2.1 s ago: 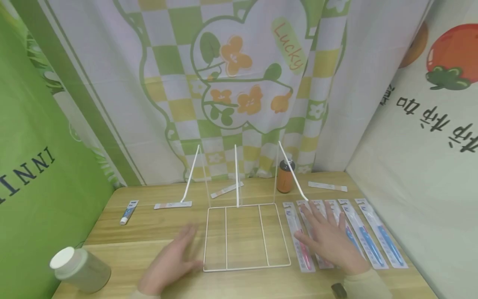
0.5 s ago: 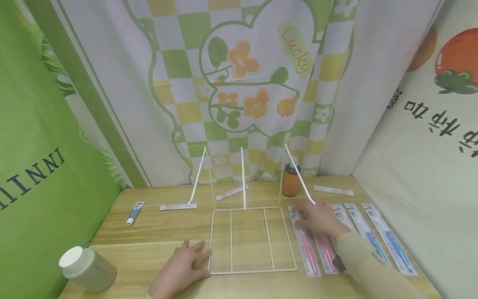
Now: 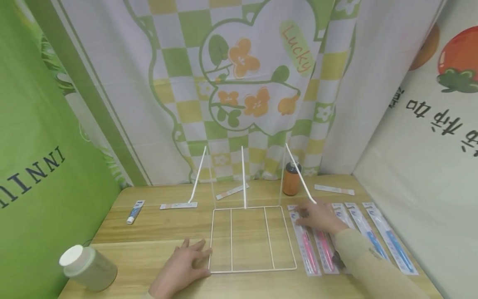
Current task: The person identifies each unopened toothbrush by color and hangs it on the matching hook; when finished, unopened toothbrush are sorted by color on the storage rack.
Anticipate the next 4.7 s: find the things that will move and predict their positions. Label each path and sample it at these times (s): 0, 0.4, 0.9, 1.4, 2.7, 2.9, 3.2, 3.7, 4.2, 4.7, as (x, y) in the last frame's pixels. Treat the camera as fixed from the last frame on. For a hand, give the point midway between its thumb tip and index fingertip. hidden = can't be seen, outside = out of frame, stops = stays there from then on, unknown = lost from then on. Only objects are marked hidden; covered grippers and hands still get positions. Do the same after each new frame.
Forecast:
pink toothbrush in blister pack: (305, 240) (302, 234) (291, 230) (259, 243) (244, 190) (243, 183) (243, 178) (242, 177) (242, 173) (244, 177)
right hand: (297, 215) (297, 208) (289, 209) (262, 229) (249, 177) (248, 171) (247, 166) (247, 165) (250, 167) (283, 182)

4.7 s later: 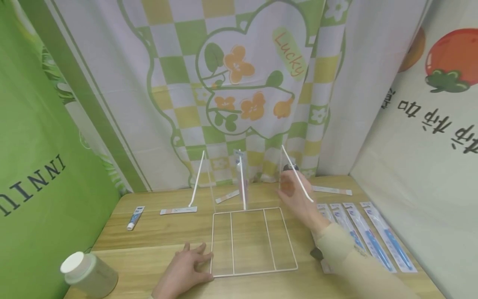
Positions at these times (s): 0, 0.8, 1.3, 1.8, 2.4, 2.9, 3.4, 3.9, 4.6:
pink toothbrush in blister pack: (315, 227) (315, 227) (321, 239) (322, 237) (323, 234) (305, 237) (283, 245) (263, 252) (253, 242)
right hand: (280, 183) (316, 214) (314, 215) (313, 212) (313, 206) (295, 210) (273, 224) (256, 232) (250, 223)

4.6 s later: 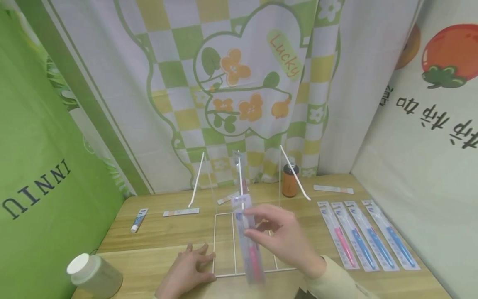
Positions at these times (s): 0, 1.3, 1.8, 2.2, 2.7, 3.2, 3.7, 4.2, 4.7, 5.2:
pink toothbrush in blister pack: (249, 238) (240, 186) stops
right hand: (248, 221) (245, 176) (245, 176) (248, 178) (277, 192) (307, 195) (327, 205) (331, 212) (330, 210) (327, 205)

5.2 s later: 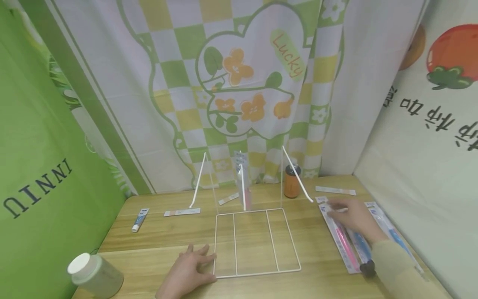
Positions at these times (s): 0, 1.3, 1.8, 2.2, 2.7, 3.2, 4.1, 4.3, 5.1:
pink toothbrush in blister pack: (338, 235) (282, 237) (257, 246) (251, 239) (246, 214) (244, 197) (245, 193) stops
right hand: (329, 207) (281, 219) (260, 229) (253, 222) (250, 202) (250, 186) (250, 183) (251, 183) (292, 190)

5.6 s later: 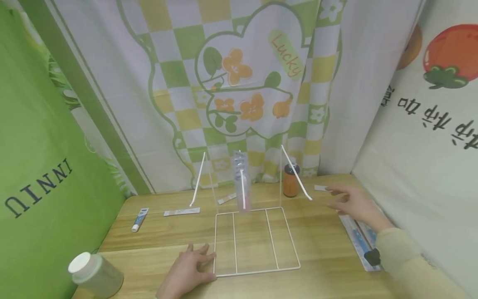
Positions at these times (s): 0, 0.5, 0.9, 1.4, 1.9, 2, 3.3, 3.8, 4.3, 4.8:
blue toothbrush in blister pack: (357, 237) (357, 237) (356, 235) (357, 235) (354, 236) (353, 235) (323, 239) (313, 229) (298, 205) (288, 185)
right hand: (328, 196) (346, 208) (346, 210) (345, 211) (343, 209) (343, 208) (325, 219) (315, 215) (302, 196) (292, 173)

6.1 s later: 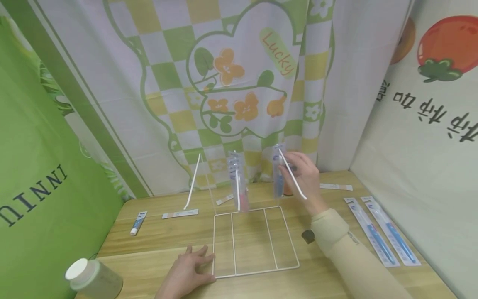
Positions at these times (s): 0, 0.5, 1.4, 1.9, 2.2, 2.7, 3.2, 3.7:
right hand: (283, 161) (293, 167) (346, 195) (358, 206) stops

